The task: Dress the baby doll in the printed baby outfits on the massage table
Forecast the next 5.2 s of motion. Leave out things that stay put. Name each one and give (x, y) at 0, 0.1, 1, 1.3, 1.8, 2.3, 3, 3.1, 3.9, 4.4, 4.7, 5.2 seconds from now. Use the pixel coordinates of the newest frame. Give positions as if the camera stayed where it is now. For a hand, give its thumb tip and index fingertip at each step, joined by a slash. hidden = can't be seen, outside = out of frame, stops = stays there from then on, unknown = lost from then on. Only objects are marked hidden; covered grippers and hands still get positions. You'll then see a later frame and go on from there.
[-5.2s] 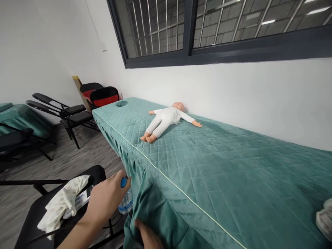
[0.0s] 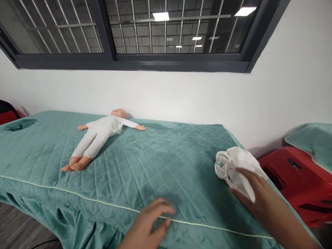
white snap-button baby shirt: (245, 168) (241, 167) (169, 141) (189, 139) (183, 142) (183, 133) (183, 133) (183, 133) (183, 133) (183, 133) (183, 133) (184, 143)
white baby pants with teal print: (223, 165) (223, 165) (160, 147) (163, 154) (165, 155) (168, 156) (173, 159) (175, 158) (183, 157) (252, 179) (250, 185) (250, 185)
left hand: (169, 221)/(177, 218) (176, 186)/(181, 185) (151, 141)/(156, 139) (146, 145)/(152, 140) (151, 143)/(156, 141) (157, 143)/(160, 142) (151, 148)/(158, 152) (151, 147)/(157, 150) (163, 155)/(168, 146) (176, 153)/(175, 146) (173, 151)/(173, 147) (165, 148)/(162, 142)

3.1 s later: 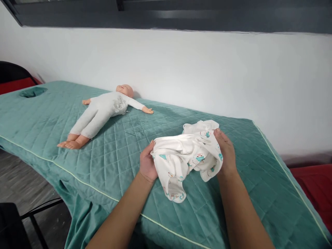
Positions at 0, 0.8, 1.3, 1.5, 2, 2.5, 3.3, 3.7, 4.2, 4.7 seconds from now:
white snap-button baby shirt: (201, 127) (201, 127) (201, 127) (201, 127) (201, 142) (193, 149) (216, 171) hidden hidden hidden
white baby pants with teal print: (184, 160) (197, 165) (294, 211) (299, 216) stops
left hand: (155, 139)/(161, 143) (168, 155)/(177, 142) (185, 151)/(185, 141) (182, 147)/(183, 142) (173, 142)/(170, 134) (176, 149)/(174, 147) (184, 104)/(199, 93) (229, 132)/(213, 129) (210, 139)/(211, 139) (239, 137)/(271, 154)
right hand: (214, 129)/(210, 135) (201, 155)/(203, 136) (272, 196)/(263, 175) (244, 175)/(246, 154) (200, 120)/(199, 119) (205, 123)/(205, 125) (210, 145)/(213, 144) (275, 106)/(258, 110) outside/(302, 140) (250, 168)/(248, 141)

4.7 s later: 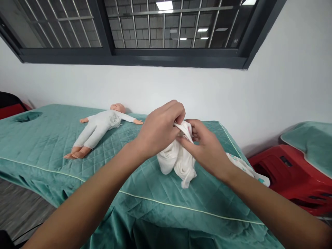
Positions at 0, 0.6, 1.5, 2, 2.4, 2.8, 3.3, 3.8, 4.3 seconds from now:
white snap-button baby shirt: (179, 156) (186, 138) (174, 160) (169, 159) (169, 159) (169, 159) (171, 158) (169, 154) (169, 144)
left hand: (173, 123)/(177, 125) (147, 118)/(154, 113) (146, 138)/(140, 135) (161, 145)/(158, 141) (160, 144)/(156, 135) (160, 143)/(157, 140) (160, 140)/(155, 135) (158, 137)/(156, 133) (159, 131)/(155, 127)
right hand: (181, 135)/(180, 125) (211, 121)/(197, 116) (205, 133)/(200, 132) (170, 146)/(175, 142) (171, 144)/(178, 142) (170, 144)/(176, 143) (172, 142)/(178, 139) (172, 140)/(179, 133) (170, 133)/(175, 129)

